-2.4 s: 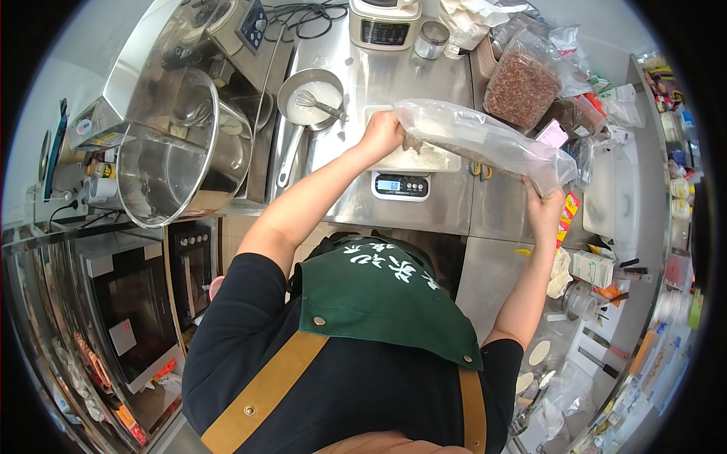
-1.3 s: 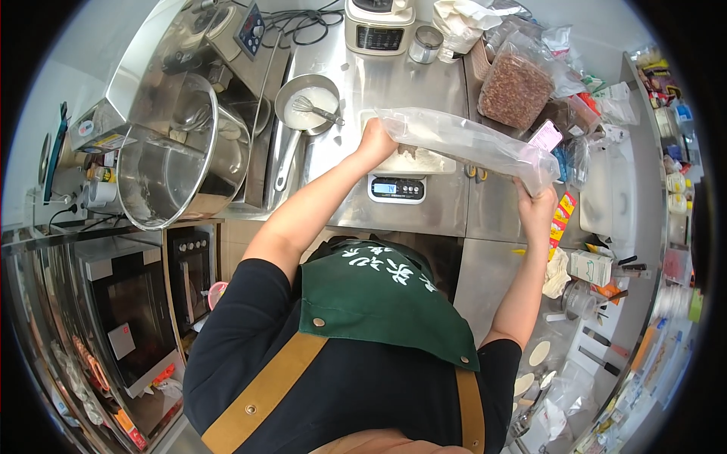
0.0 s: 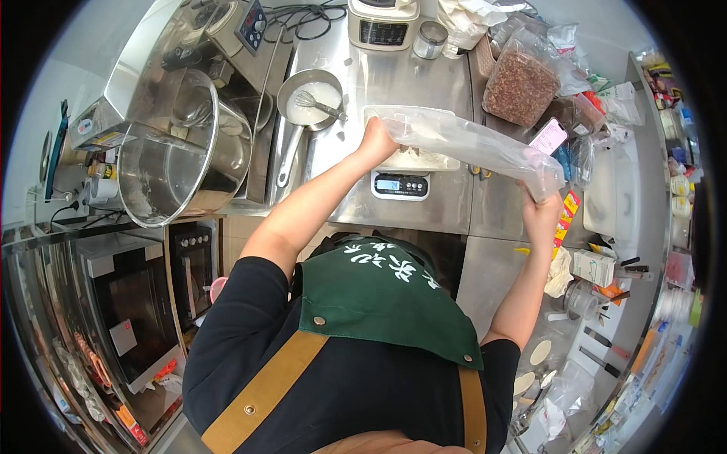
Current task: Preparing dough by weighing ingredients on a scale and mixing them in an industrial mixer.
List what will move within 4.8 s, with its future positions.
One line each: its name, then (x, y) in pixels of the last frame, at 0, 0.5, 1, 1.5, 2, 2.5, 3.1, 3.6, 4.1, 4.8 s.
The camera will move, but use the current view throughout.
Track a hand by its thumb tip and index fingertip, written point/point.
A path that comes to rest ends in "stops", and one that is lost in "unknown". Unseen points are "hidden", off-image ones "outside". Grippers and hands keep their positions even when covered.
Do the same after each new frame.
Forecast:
clear plastic bag of brown granules: (475, 142) (481, 139) (492, 146) (495, 146) (501, 145) (503, 147) (492, 149) (495, 150) (497, 149) (488, 153)
left hand: (403, 128)/(404, 126) (400, 125)/(405, 121) (409, 118)/(412, 119) (412, 118)/(414, 119) (411, 116)/(413, 117) (411, 115)/(412, 116) (409, 119)/(410, 120) (411, 119)/(412, 121) (421, 110)/(424, 110) (411, 118)/(414, 120)
right hand: (524, 182)/(529, 174) (524, 181)/(528, 174) (515, 190)/(519, 187) (518, 191)/(522, 189) (524, 192)/(529, 186) (525, 195)/(531, 187) (517, 196)/(523, 190) (517, 196)/(523, 193) (510, 200)/(515, 197) (507, 202)/(511, 198)

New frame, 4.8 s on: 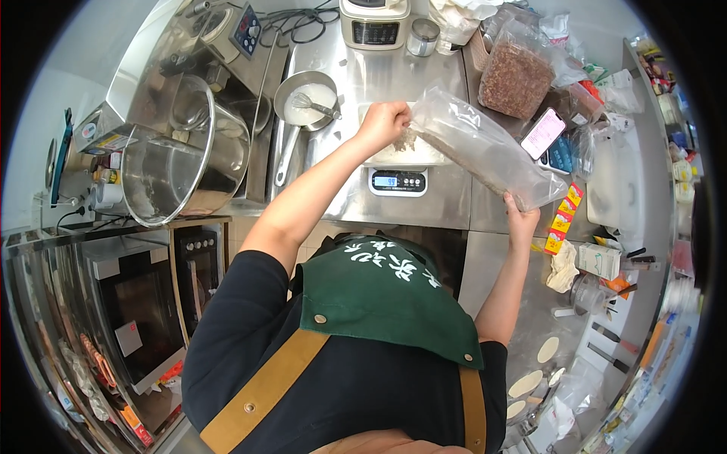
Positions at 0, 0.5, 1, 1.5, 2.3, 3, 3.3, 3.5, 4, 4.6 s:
clear plastic bag of brown granules: (484, 145) (489, 142) (489, 142) (515, 149) (575, 10) (535, 18) (526, 22) (534, 25) (533, 29) (513, 27)
left hand: (404, 114)/(407, 116) (408, 111)/(410, 111) (417, 105)/(420, 104) (545, 97)/(549, 98) unknown
right hand: (506, 195)/(510, 191) (507, 194)/(512, 191) (504, 195)/(509, 193) (445, 182)/(444, 174) (495, 208)/(494, 203) (504, 195)/(501, 192) (501, 189)/(498, 186) (497, 182)/(495, 179) (477, 201)/(475, 198) (446, 153)/(440, 152)

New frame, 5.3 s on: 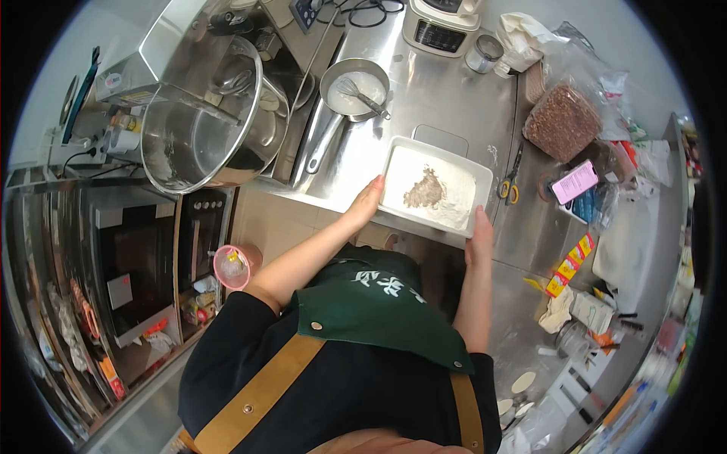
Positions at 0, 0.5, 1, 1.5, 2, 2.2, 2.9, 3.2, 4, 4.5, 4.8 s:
white rectangular plastic tub: (435, 186) (394, 206) (294, 230) (184, 198) (156, 176) (147, 158) (150, 140) (140, 146) (145, 122) (122, 144) (146, 127)
left hand: (374, 174)/(378, 180) (341, 202)/(346, 191) (231, 230)/(259, 214) (152, 181)/(193, 178) (141, 160)/(181, 151) (142, 159)/(174, 136) (180, 158)/(169, 101) (177, 158)/(166, 100) (142, 156)/(149, 126) (141, 155)/(147, 132) (140, 156)/(146, 134)
right hand: (474, 206)/(462, 201) (449, 231)/(437, 223) (377, 242)/(428, 221) (295, 184)/(283, 164) (237, 165)/(216, 116) (203, 168)/(204, 101) (156, 149)/(179, 95) (139, 145)/(145, 95) (200, 122)/(203, 100) (181, 141)/(162, 116) (168, 134)/(144, 104)

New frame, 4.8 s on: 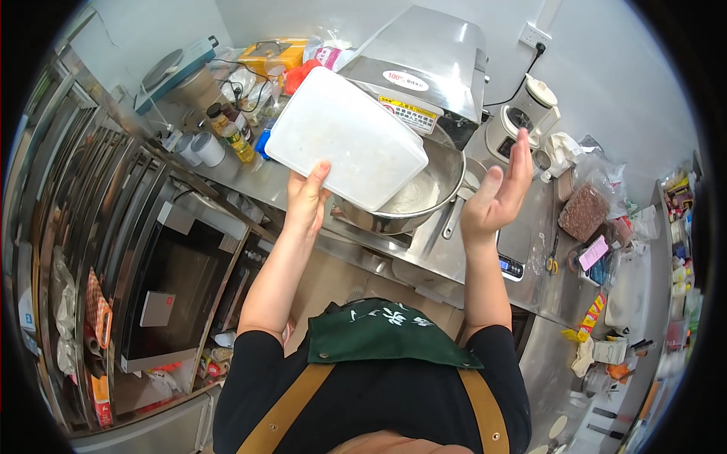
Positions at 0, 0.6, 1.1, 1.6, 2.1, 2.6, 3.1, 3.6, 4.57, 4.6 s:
white rectangular plastic tub: (345, 138) (345, 137) (343, 134) (344, 132) (340, 138) (355, 140) (521, 285) (553, 252) (536, 210) (536, 210)
left hand: (328, 161)/(315, 145) (322, 153)/(319, 145) (325, 146)/(323, 142) (323, 145)/(328, 146) (321, 142)/(328, 145) (365, 193)/(336, 166) (489, 286)/(511, 280) (476, 282)/(490, 255) (445, 232)/(433, 230) (445, 234)/(434, 231)
right hand: (472, 161)/(488, 133) (377, 196)/(365, 164) (379, 200)/(362, 175) (386, 201)/(372, 173) (373, 201)/(360, 157) (440, 242)/(453, 223) (537, 342)/(516, 326) (561, 282)/(556, 281) (487, 217)/(491, 205) (483, 215)/(485, 203)

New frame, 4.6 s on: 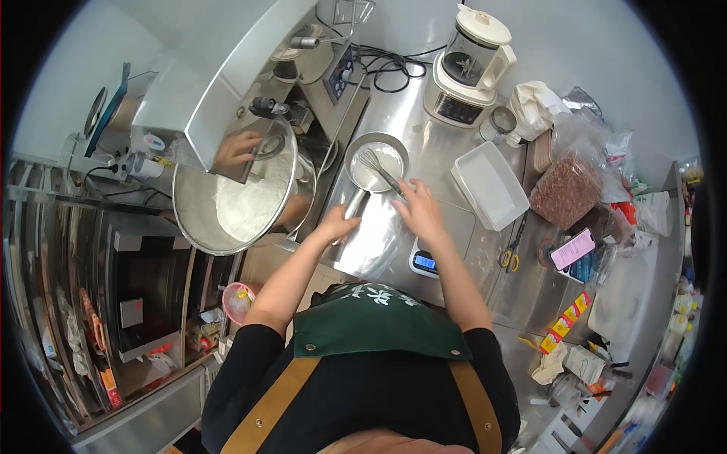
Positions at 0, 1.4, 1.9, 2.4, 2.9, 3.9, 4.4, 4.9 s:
steel saucepan: (376, 162) (369, 216) stops
metal wire whisk: (384, 173) (380, 213) (373, 215) (369, 230) (372, 232) (376, 235) (384, 227) (377, 212)
left hand: (360, 222)/(352, 218) (356, 261)/(353, 272) (357, 261)/(355, 272) (361, 265)/(359, 273) (360, 260)/(358, 274) (362, 263)/(358, 276) stops
right hand: (400, 201)/(405, 184) (403, 230)/(400, 228) (401, 229)/(396, 227) (399, 235)/(396, 231) (401, 231)/(398, 229) (408, 229)/(409, 229) (414, 222)/(411, 224) (404, 221)/(402, 221)

